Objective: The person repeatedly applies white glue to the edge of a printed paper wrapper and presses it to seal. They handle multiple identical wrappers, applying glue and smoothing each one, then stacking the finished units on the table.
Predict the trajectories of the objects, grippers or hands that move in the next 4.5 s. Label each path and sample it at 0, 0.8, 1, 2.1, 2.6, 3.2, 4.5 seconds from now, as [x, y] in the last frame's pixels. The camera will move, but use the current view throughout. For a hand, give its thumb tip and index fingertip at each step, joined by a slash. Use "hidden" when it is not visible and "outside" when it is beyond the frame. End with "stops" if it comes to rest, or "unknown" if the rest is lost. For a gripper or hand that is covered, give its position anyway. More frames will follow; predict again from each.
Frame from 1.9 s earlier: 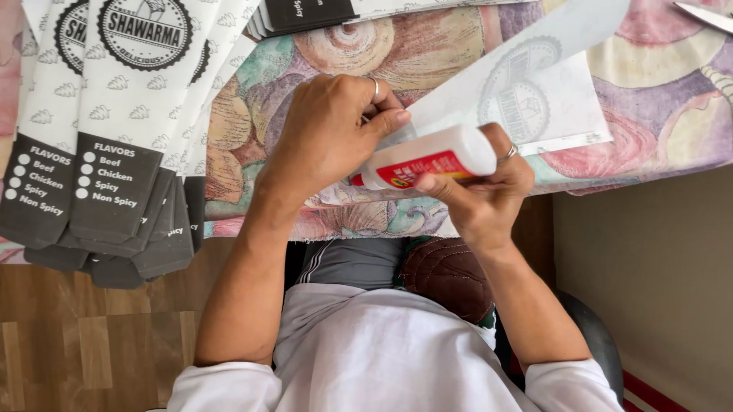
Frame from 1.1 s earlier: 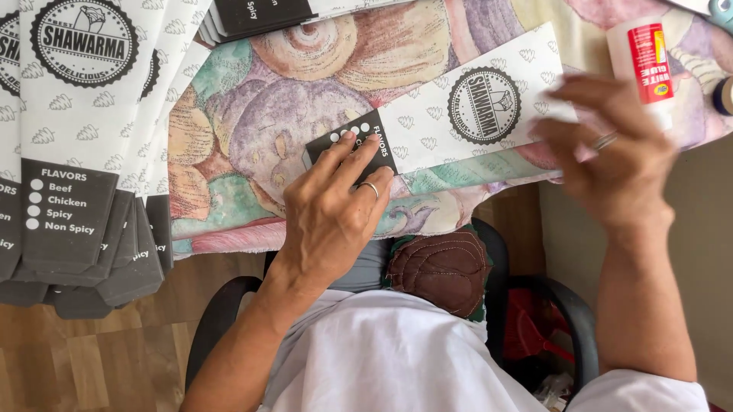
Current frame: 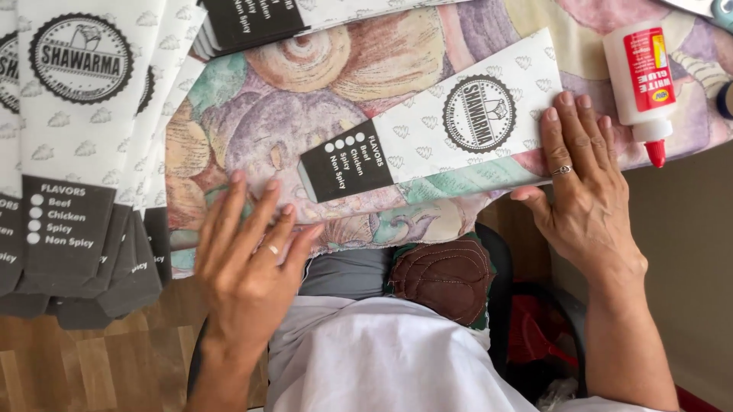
white glue bottle with red cap: [643, 82] [643, 82] [643, 82] [643, 82] [644, 77] [627, 128] [504, 149]
printed shawarma paper wrapper: [441, 128] [438, 129] [437, 130] [96, 144] stops
printed shawarma paper wrapper: [338, 10] [338, 10] [338, 10] [338, 10] [421, 137] [427, 125] [424, 135]
left hand: [322, 222]/[309, 210] [428, 213]/[416, 136] [415, 198]/[416, 143] [296, 173]/[286, 170] [368, 183]/[379, 173] [366, 160]/[361, 157] [358, 139]/[350, 150]
right hand: [514, 197]/[547, 115] [495, 141]/[493, 46] [498, 75]/[513, 27] [494, 174]/[463, 153] [620, 95]/[686, 47] [612, 148]/[707, 93] [498, 167]/[539, 126]

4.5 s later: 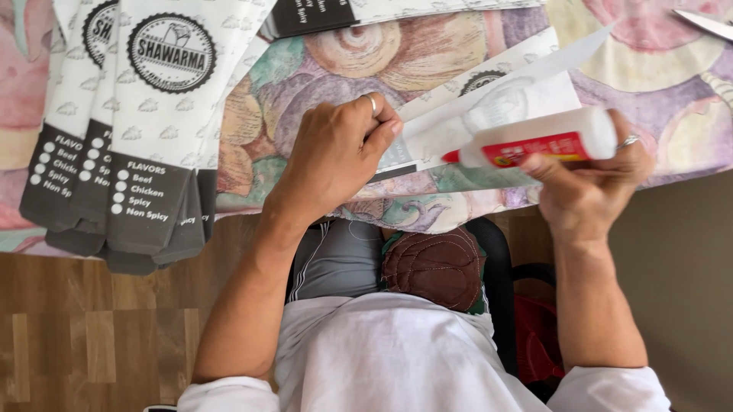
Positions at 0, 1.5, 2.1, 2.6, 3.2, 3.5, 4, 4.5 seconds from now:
white glue bottle with red cap: [536, 142] [648, 105] stops
printed shawarma paper wrapper: [464, 120] [454, 118] [471, 116] [466, 116] [438, 128] [439, 125] [440, 154] [363, 180]
left hand: [398, 124]/[389, 135] [410, 195]/[420, 162] [431, 162]/[431, 119] [421, 166]/[399, 117] [385, 175]/[371, 125] [382, 176]/[383, 131] [403, 199]/[401, 182] [299, 199]/[306, 167]
right hand: [527, 162]/[570, 125] [500, 163]/[500, 147] [520, 162]/[525, 134] [534, 124]/[544, 71] [579, 138]/[552, 73] [429, 166]/[421, 105] [514, 47]/[525, 1] [496, 28]/[457, 20]

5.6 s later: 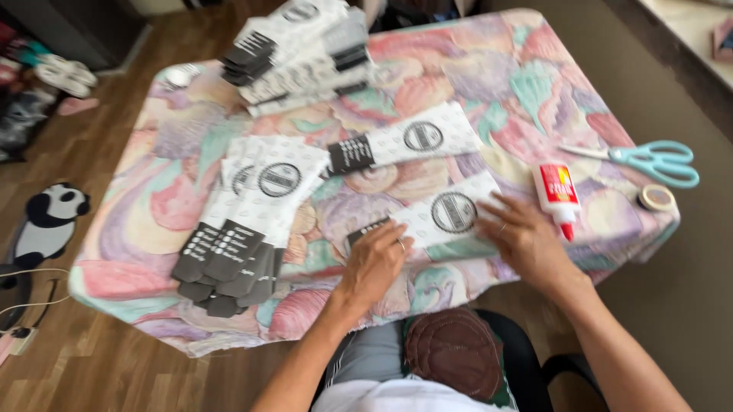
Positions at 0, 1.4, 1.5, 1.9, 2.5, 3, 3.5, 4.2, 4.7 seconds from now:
white glue bottle with red cap: [557, 192] [576, 198] [570, 200] [565, 200] [414, 248] [563, 180] [548, 184] stops
printed shawarma paper wrapper: [426, 222] [433, 216] [433, 217] [431, 214] [426, 209] [426, 216] [426, 217] [421, 224] [275, 210]
left hand: [412, 247]/[402, 258] [400, 229]/[396, 234] [400, 228]/[395, 234] [398, 222]/[394, 229] [393, 220]/[396, 228] [419, 248]/[418, 233] [427, 274]/[423, 238] [419, 256]/[420, 252] [245, 223]/[235, 209]
right hand: [484, 233]/[476, 220] [565, 201]/[591, 196] [561, 204]/[591, 204] [557, 205]/[588, 204] [420, 259]/[434, 241] [569, 167]/[583, 162] [445, 276]/[439, 228] [487, 223]/[488, 205] [415, 163]/[406, 143]

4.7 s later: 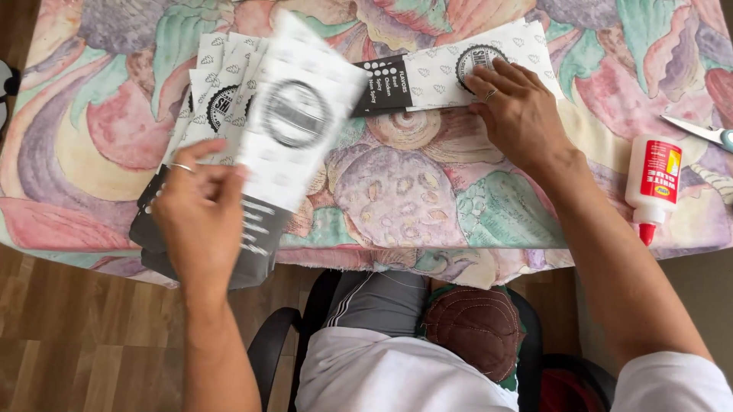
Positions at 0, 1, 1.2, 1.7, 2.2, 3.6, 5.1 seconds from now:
white glue bottle with red cap: [655, 180] [654, 186] [720, 194] [649, 199] [633, 199] [640, 184] [640, 184]
printed shawarma paper wrapper: [281, 154] [260, 156] stops
printed shawarma paper wrapper: [444, 76] [477, 182] [481, 181] [482, 183] [481, 181] [476, 182] [467, 184]
left hand: [238, 168]/[224, 149] [447, 224]/[444, 205] [443, 216]/[446, 205] [434, 183]/[426, 188] [430, 179]/[422, 185] [453, 203]/[443, 202] [366, 241]/[371, 186]
right hand: [469, 107]/[464, 77] [636, 193]/[656, 173] [709, 199]/[725, 197] [629, 206]/[670, 201] [613, 207]/[657, 207] [654, 169]/[693, 141] [499, 179]/[519, 118]

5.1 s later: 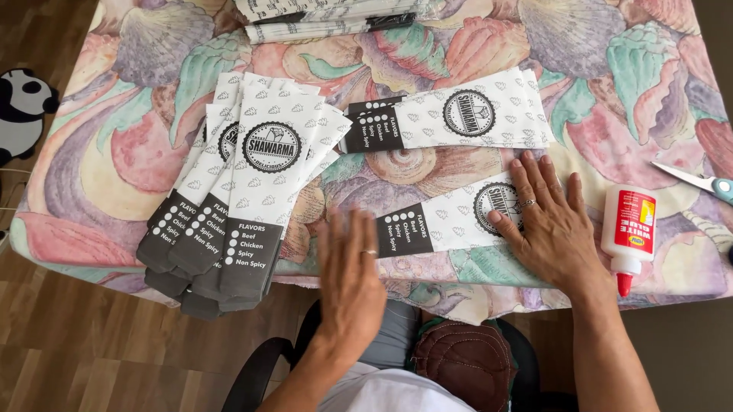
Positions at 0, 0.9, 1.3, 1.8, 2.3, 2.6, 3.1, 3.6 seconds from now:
white glue bottle with red cap: [629, 231] [629, 231] [629, 231] [638, 228] [611, 235] [669, 232] [637, 234] [454, 243]
printed shawarma paper wrapper: [464, 217] [271, 173] [275, 183] stops
printed shawarma paper wrapper: [438, 120] [439, 119] [457, 210] [461, 217] [464, 217] [467, 217] [464, 215] [469, 205]
left hand: [362, 269]/[367, 216] [228, 203]/[219, 177] [387, 228]/[383, 219] [422, 256]/[422, 238] [414, 226]/[409, 229] [414, 220]/[402, 222] [410, 213]/[398, 218] [416, 207]/[396, 222]
right hand: [493, 215]/[513, 158] [475, 143]/[463, 122] [507, 242]/[489, 220] [622, 237]/[639, 217] [598, 250]/[637, 230] [644, 237]/[718, 224] [617, 237]/[671, 235] [439, 253]/[487, 255]

